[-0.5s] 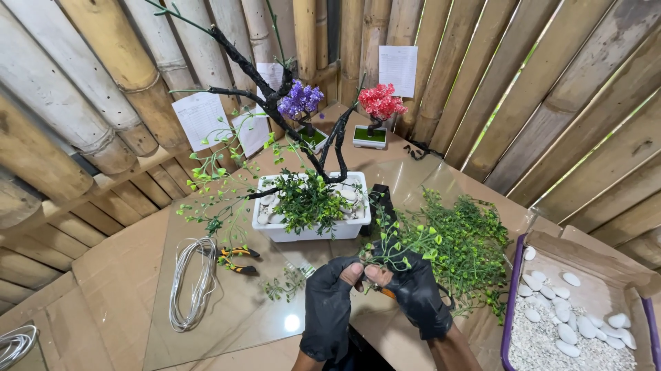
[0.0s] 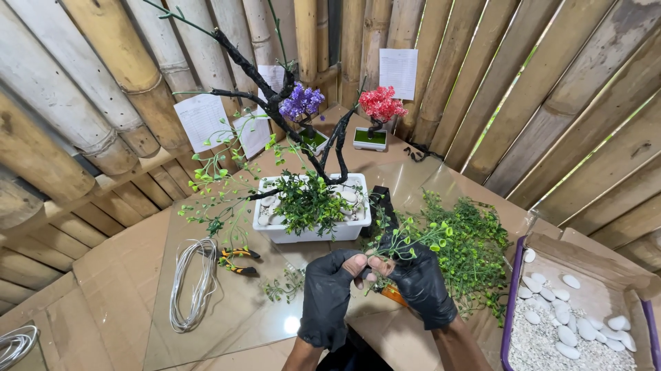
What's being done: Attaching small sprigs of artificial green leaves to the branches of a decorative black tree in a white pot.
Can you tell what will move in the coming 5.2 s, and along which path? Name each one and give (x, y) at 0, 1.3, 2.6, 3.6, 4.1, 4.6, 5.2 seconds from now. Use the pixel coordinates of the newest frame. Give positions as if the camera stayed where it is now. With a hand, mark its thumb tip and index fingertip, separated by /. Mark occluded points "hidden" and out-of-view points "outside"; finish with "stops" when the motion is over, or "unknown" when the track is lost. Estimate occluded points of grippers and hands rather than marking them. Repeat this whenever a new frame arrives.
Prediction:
artificial green leaf sprig: (407, 241) (391, 165) (390, 171) (388, 166) (386, 175) stops
left hand: (359, 259)/(369, 265) (343, 174)/(334, 167) stops
right hand: (374, 263)/(372, 256) (354, 170)/(363, 171) (350, 170)/(354, 168) (349, 171)/(356, 176) (345, 173)/(351, 177) stops

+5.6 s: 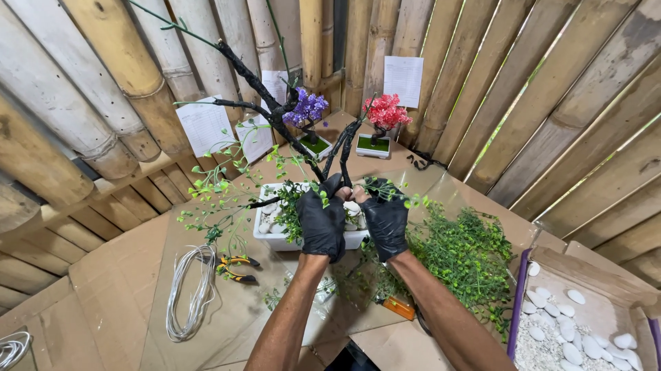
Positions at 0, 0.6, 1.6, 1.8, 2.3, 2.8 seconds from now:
artificial green leaf sprig: (395, 194) (398, 198) (391, 202) (395, 202) (413, 199) (415, 220)
left hand: (349, 191)/(341, 179) (350, 190)/(340, 177) (350, 189)/(344, 178) (350, 191)/(344, 179) (349, 209)/(344, 200) (304, 309)/(301, 295)
right hand: (350, 187)/(359, 185) (356, 186)/(359, 185) (353, 184)/(356, 185) (352, 186)/(356, 187) (408, 217)/(411, 197) (384, 289)/(380, 279)

